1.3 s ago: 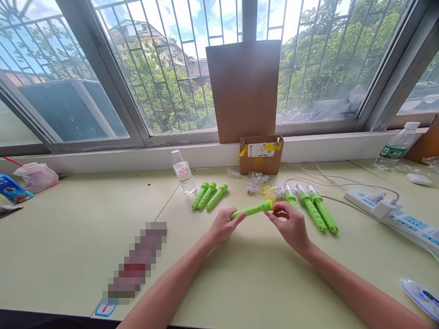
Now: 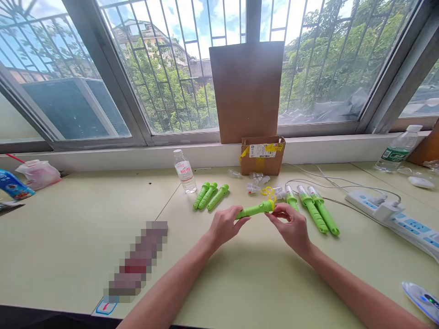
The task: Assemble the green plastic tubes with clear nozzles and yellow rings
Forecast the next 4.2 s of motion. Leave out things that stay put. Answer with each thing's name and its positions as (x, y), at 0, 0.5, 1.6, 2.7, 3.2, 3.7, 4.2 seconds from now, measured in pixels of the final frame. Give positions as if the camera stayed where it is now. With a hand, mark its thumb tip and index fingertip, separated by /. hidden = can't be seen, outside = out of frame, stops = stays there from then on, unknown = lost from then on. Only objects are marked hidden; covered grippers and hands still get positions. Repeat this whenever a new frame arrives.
left hand: (247, 218)/(242, 214) (247, 215)/(241, 218) (249, 218)/(241, 221) (249, 215)/(242, 224) (251, 225)/(244, 218) stops

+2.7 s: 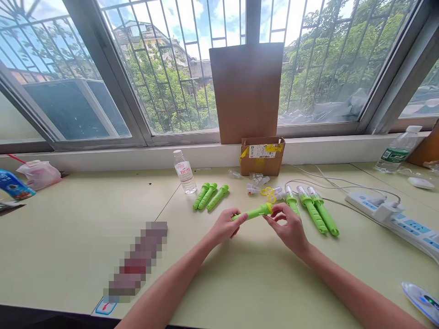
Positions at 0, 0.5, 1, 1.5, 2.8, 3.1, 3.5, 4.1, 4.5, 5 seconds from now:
left hand: (249, 216)/(241, 225) (251, 226)/(243, 219) (249, 221)/(242, 218) (248, 221)/(241, 219) (248, 216)/(241, 222) (249, 215)/(241, 222) (249, 214)/(241, 222) (246, 219)/(241, 217) stops

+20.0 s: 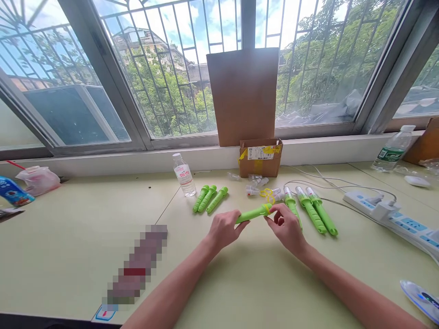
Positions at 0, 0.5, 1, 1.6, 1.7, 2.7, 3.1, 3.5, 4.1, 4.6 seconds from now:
left hand: (246, 222)/(239, 221) (246, 221)/(238, 222) (248, 223)/(240, 219) (247, 224)/(241, 225) (248, 224)/(241, 225) (249, 225)/(241, 224) (249, 224)/(240, 227) (249, 222)/(241, 229) (248, 218)/(242, 230) (248, 223)/(242, 224)

